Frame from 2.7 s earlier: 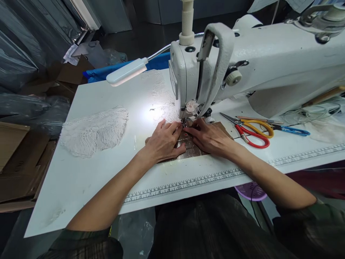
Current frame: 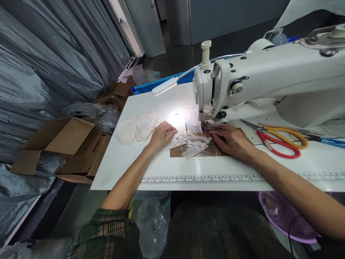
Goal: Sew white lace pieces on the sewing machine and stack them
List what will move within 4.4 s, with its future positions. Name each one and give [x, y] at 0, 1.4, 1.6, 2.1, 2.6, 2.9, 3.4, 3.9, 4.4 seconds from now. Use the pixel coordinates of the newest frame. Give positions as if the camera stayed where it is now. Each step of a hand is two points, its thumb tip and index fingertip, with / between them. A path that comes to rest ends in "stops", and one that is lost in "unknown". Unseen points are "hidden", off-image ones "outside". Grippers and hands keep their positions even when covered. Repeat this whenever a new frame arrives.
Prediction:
white lace piece: [190, 144] [203, 144] [194, 145] [193, 148] stops
left hand: [175, 131]/[174, 133] [200, 150]/[196, 138] [200, 147]/[191, 132] [194, 145]/[185, 131] [190, 141]/[185, 132] [192, 142]/[186, 133] [191, 142]/[186, 134] [188, 141]/[185, 134] [186, 140]/[184, 133]
right hand: [213, 137]/[207, 135] [208, 138]/[209, 134] [195, 138]/[192, 136] [205, 141]/[198, 136] [207, 143]/[199, 138] [208, 143]/[198, 136] [211, 152]/[200, 150] stops

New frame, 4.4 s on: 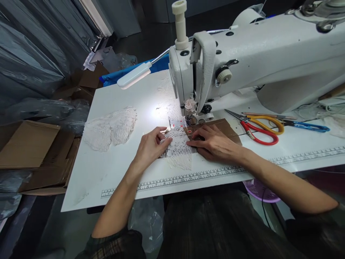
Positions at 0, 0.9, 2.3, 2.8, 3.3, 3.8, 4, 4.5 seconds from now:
white lace piece: [178, 147] [184, 142] [183, 138] [184, 136] [183, 132] [180, 125] [182, 126] [180, 123]
left hand: [170, 138]/[167, 130] [187, 137]/[186, 125] [188, 140]/[190, 132] [188, 137]/[188, 126] [187, 132]/[187, 122] [184, 141]/[183, 143] [183, 137]/[183, 140] [183, 137]/[184, 139]
right hand: [197, 148]/[187, 146] [196, 141]/[189, 136] [194, 140]/[188, 134] [194, 137]/[187, 128] [193, 136]/[187, 129] [207, 132]/[198, 126] [199, 141]/[192, 131] [190, 138]/[190, 137]

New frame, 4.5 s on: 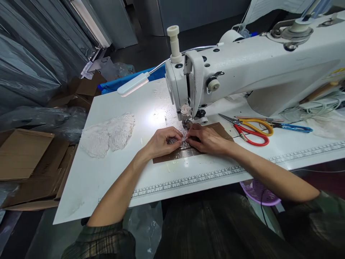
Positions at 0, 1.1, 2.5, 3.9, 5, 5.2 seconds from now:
white lace piece: [177, 128] [179, 129] [178, 130] [172, 122] [168, 115] [172, 118]
left hand: [181, 141]/[182, 143] [186, 144]/[186, 144] [185, 150]/[186, 146] [186, 144]/[185, 131] [184, 139]/[180, 122] [174, 139]/[169, 125]
right hand: [187, 142]/[187, 141] [195, 141]/[187, 141] [195, 140]/[186, 137] [196, 137]/[187, 132] [198, 133]/[193, 128] [197, 135]/[194, 128]

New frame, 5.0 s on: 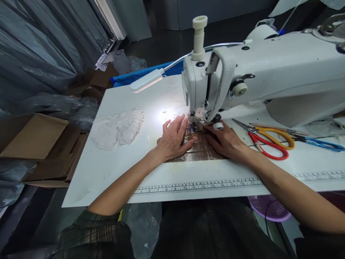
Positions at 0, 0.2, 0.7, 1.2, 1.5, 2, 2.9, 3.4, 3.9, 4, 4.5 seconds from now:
white lace piece: [129, 127] [129, 127] [127, 129] [118, 136] [175, 184] [194, 171] [187, 158] [184, 154] stops
left hand: [193, 142]/[191, 124] [182, 141]/[179, 125] [130, 126]/[130, 133] [114, 125]/[119, 131] [167, 173]/[171, 153] [175, 148]/[177, 142] [186, 150]/[182, 136] [184, 151]/[176, 134] [182, 148]/[174, 133] stops
right hand: [209, 137]/[203, 131] [207, 139]/[204, 131] [207, 139]/[204, 130] [203, 153]/[193, 147] [188, 189]/[182, 175] [209, 168]/[211, 168] [187, 140]/[187, 142] [198, 147]/[190, 140] [202, 147]/[192, 143] [202, 147]/[192, 142] [205, 156]/[194, 155]

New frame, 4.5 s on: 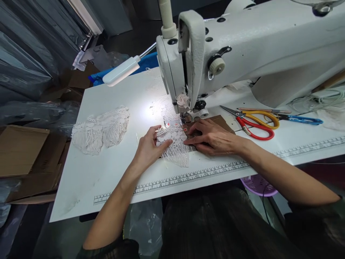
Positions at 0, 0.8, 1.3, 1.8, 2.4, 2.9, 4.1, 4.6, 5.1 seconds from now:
white lace piece: [175, 145] [175, 144] [174, 144] [179, 147] [180, 146] [180, 147] [179, 140] stops
left hand: [172, 140]/[161, 127] [174, 134]/[173, 128] [167, 127]/[164, 128] [185, 152]/[183, 136] [184, 151]/[182, 135] [185, 152]/[182, 133] [183, 141]/[184, 124] [183, 139]/[183, 126] [184, 138]/[184, 128]
right hand: [195, 147]/[184, 147] [194, 146]/[184, 146] [195, 146]/[183, 146] [193, 142]/[182, 141] [189, 132]/[181, 126] [194, 145]/[183, 145] [190, 140]/[182, 137] [189, 140]/[182, 136] [190, 138]/[181, 133]

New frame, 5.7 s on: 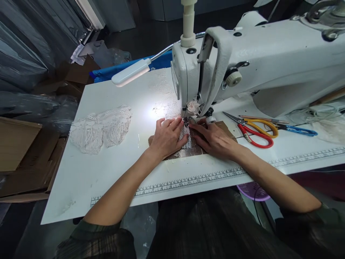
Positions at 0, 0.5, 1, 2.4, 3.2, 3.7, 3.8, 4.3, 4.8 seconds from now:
white lace piece: [182, 135] [175, 131] [179, 128] stops
left hand: [186, 135]/[186, 125] [169, 114]/[171, 111] [184, 142]/[181, 145] [186, 142]/[185, 144] [185, 143]/[185, 146] [184, 145]/[188, 147] [185, 145]/[188, 147] [186, 146]/[188, 150] [187, 150]/[185, 149]
right hand: [195, 137]/[188, 127] [200, 134]/[193, 124] [198, 142]/[193, 134] [197, 148]/[187, 145] [197, 136]/[187, 132] [197, 136]/[186, 133] [197, 136]/[186, 133] [197, 136]/[186, 133] [196, 141]/[186, 139]

